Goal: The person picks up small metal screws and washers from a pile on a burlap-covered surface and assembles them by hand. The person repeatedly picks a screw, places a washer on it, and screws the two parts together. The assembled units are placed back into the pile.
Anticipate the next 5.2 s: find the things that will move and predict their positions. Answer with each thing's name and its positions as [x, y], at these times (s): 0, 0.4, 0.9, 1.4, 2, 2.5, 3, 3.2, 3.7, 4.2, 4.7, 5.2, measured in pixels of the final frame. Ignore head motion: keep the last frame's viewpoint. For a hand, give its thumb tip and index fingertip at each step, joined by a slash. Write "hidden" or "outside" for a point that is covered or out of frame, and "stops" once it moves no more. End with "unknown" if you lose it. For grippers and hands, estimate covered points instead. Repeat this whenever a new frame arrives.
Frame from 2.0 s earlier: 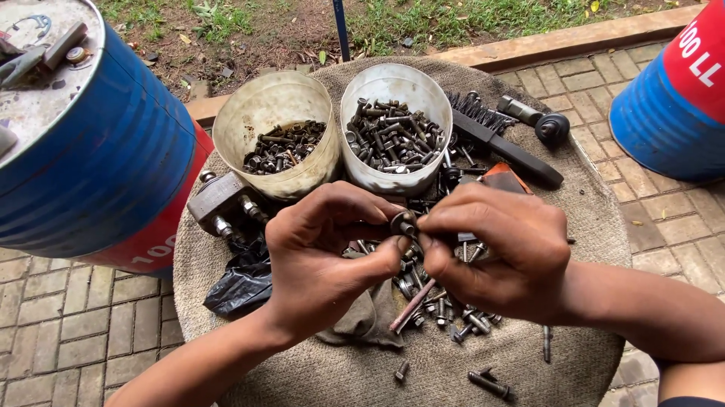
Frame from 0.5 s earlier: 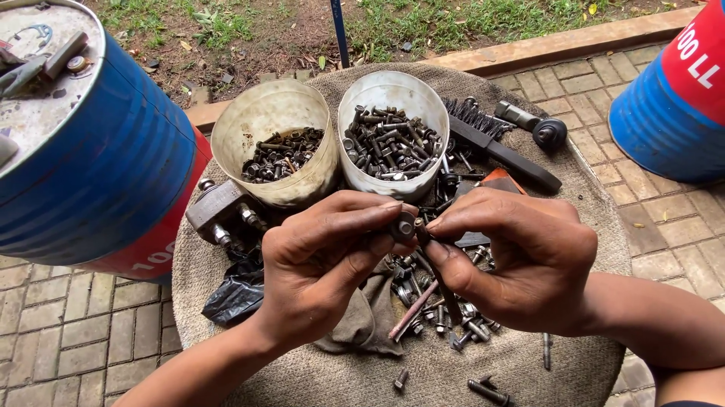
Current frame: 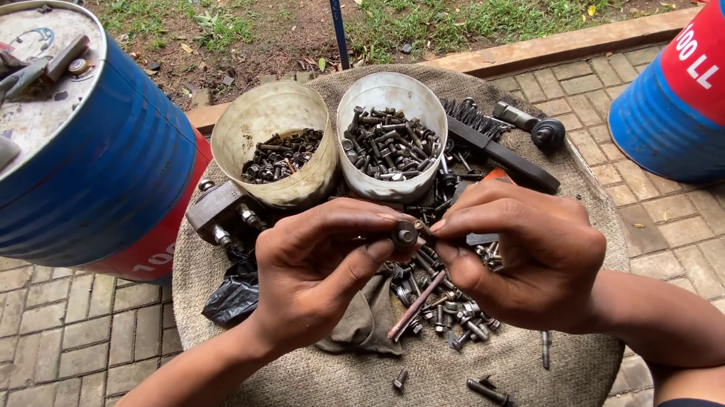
dark metal bolt with washer: [404, 234] [402, 224] [402, 220] [409, 223] [409, 221] [408, 216] [395, 224] [398, 225] [389, 223] [393, 228] [392, 238] [391, 235]
folded brown sandpaper strip: [426, 233] [417, 219] [447, 264] [447, 271] [446, 276] [427, 243] [416, 235] [417, 236] [409, 232] [411, 237] hidden hidden
left hand: [390, 246]/[396, 224] [396, 244]/[393, 211] [393, 238]/[393, 208] [399, 241]/[399, 216] [400, 237]/[400, 213] [404, 242]/[399, 209] [401, 245]/[372, 196] [403, 248]/[379, 194] [389, 242]/[364, 200] [402, 249]/[389, 194] stops
right hand: [446, 244]/[437, 232] [414, 236]/[420, 217] [419, 226]/[418, 218] [422, 228]/[427, 221] [424, 221]/[427, 221] [419, 215]/[422, 214] [412, 234]/[411, 219] [413, 234]/[410, 220] [412, 237]/[412, 220] [411, 240]/[408, 216] [413, 246]/[404, 223] [414, 245]/[407, 224]

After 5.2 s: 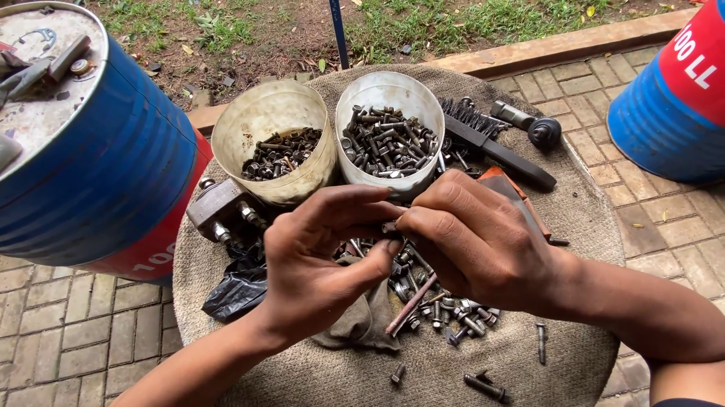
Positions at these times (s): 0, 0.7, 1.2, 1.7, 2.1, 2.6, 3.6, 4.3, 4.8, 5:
dark metal bolt with washer: [390, 231] [392, 216] [387, 219] [378, 206] [383, 208] [392, 208] [399, 225] [395, 224] [391, 219] [392, 219]
folded brown sandpaper strip: hidden [405, 216] [403, 223] [416, 193] [418, 222] [426, 224] [428, 257] [426, 266] [419, 263] [416, 256]
left hand: [401, 248]/[385, 194] [390, 238]/[380, 203] [389, 240]/[372, 208] [375, 218]/[378, 197] [388, 224]/[385, 202] [389, 219]/[389, 198] [405, 238]/[400, 219] [403, 239]/[390, 217] [396, 230]/[388, 213] [396, 227]/[390, 209]
right hand: [411, 240]/[405, 219] [405, 218]/[408, 208] [404, 224]/[407, 215] [428, 174]/[420, 181] [409, 214]/[404, 196] [419, 209]/[403, 189] [407, 217]/[407, 207] [405, 225]/[407, 216] [403, 222]/[403, 213] [403, 220]/[403, 206]

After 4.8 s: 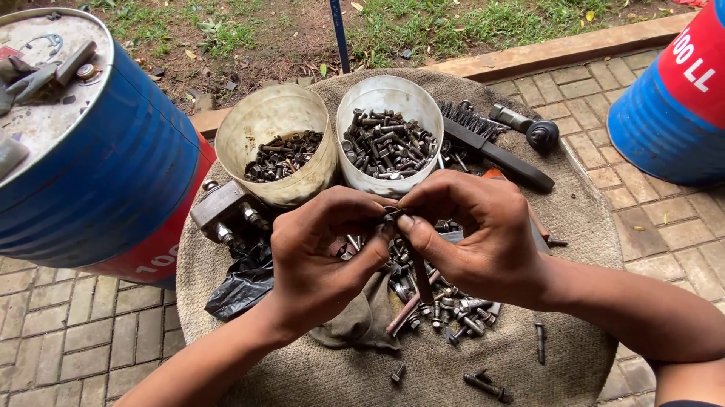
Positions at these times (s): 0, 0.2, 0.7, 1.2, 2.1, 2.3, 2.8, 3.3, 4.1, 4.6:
dark metal bolt with washer: [389, 217] [389, 216] [398, 213] [403, 216] [399, 217] [405, 221] [401, 220] [398, 213] [401, 221] [393, 216]
folded brown sandpaper strip: [417, 260] [413, 254] [438, 250] [438, 252] [438, 255] [438, 259] [432, 241] [416, 228] [417, 233] [411, 209]
left hand: [393, 227]/[385, 210] [393, 225]/[388, 207] [396, 226]/[396, 203] [399, 229]/[402, 206] [390, 233]/[393, 206] [400, 240]/[400, 216] [393, 233]/[390, 212] [399, 229]/[390, 214] [392, 239]/[397, 223] [388, 233]/[382, 209]
right hand: [401, 220]/[401, 211] [401, 218]/[401, 204] [411, 213]/[410, 196] [409, 212]/[414, 198] [410, 225]/[412, 206] [411, 216]/[413, 202] [416, 201]/[415, 189] [408, 213]/[405, 199] [409, 217]/[414, 204] [417, 224]/[420, 201]

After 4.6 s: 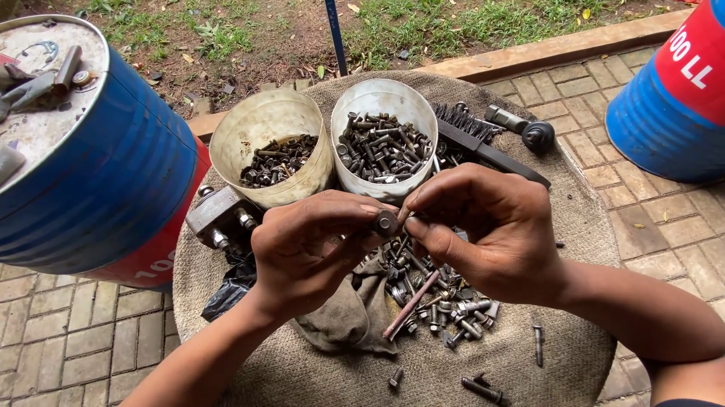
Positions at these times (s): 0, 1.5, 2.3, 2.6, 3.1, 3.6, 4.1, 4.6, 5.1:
dark metal bolt with washer: [385, 223] [391, 226] [389, 240] [390, 240] [386, 236] [388, 235] [386, 224] [391, 231] [391, 233]
folded brown sandpaper strip: [404, 215] [401, 220] [395, 235] [396, 235] [399, 238] [401, 239] [402, 222] stops
left hand: [381, 239]/[374, 216] [392, 240]/[392, 227] [389, 250]/[392, 242] [390, 251]/[390, 245] [389, 248]/[386, 227] [391, 247]/[390, 222] [389, 237]/[386, 211] [391, 241]/[398, 220] [391, 244]/[395, 211]
right hand: [410, 230]/[413, 207] [398, 225]/[401, 211] [398, 242]/[397, 234] [400, 243]/[397, 235] [398, 244]/[396, 229] [401, 243]/[401, 226] [402, 229]/[405, 220] [396, 223]/[393, 211] [396, 233]/[398, 218]

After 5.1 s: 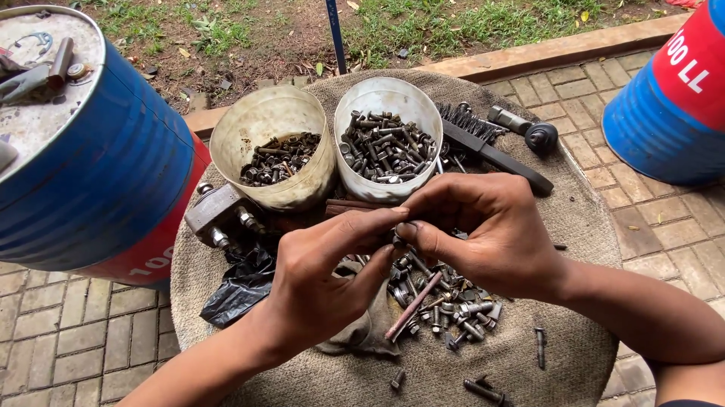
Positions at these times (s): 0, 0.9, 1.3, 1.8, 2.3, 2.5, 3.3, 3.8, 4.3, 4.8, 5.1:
dark metal bolt with washer: [398, 234] [396, 226] [391, 224] [384, 217] [390, 220] [395, 225] [397, 232] [404, 231] stops
folded brown sandpaper strip: [410, 220] [403, 215] [411, 218] [400, 207] [407, 216] [410, 216] [415, 225] [422, 226] [425, 221] [429, 223] [427, 214]
left hand: [397, 245]/[403, 212] [397, 240]/[394, 218] [396, 237]/[391, 210] [393, 228]/[387, 209] [394, 230]/[389, 214] [397, 236]/[394, 218] [396, 244]/[399, 231] [394, 243]/[406, 229] [398, 241]/[407, 232] [401, 246]/[408, 233] [406, 243]/[408, 232]
right hand: [401, 233]/[404, 219] [412, 223]/[409, 209] [412, 226]/[403, 212] [399, 216]/[403, 220] [405, 228]/[404, 225] [406, 224]/[412, 234] [406, 239]/[408, 241] [407, 239]/[414, 240] [410, 234]/[414, 234] [414, 236]/[418, 241] [414, 221]/[419, 236]

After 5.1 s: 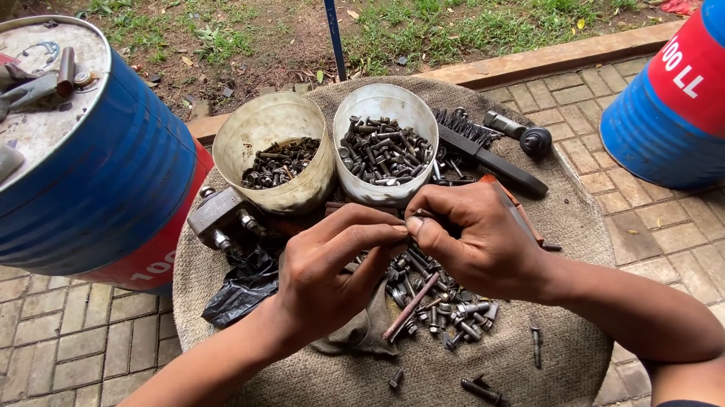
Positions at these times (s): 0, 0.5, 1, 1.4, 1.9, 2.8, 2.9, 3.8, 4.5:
folded brown sandpaper strip: [424, 215] [440, 221] [425, 221] [415, 223] [419, 233] [423, 226] [420, 230] [422, 238] [424, 222]
left hand: [402, 242]/[405, 231] [394, 242]/[391, 229] [386, 229]/[388, 220] [391, 244]/[396, 233] [395, 256]/[404, 242] [400, 258]/[403, 245] [400, 252]/[402, 243] [379, 242]/[382, 232] [391, 248]/[394, 223]
right hand: [411, 222]/[416, 236] [438, 226]/[429, 238] [408, 232]/[410, 230] [407, 239]/[419, 224] [412, 247]/[432, 242] [415, 237]/[443, 232] [412, 241]/[435, 238] [417, 247]/[436, 246] [409, 236]/[416, 238]

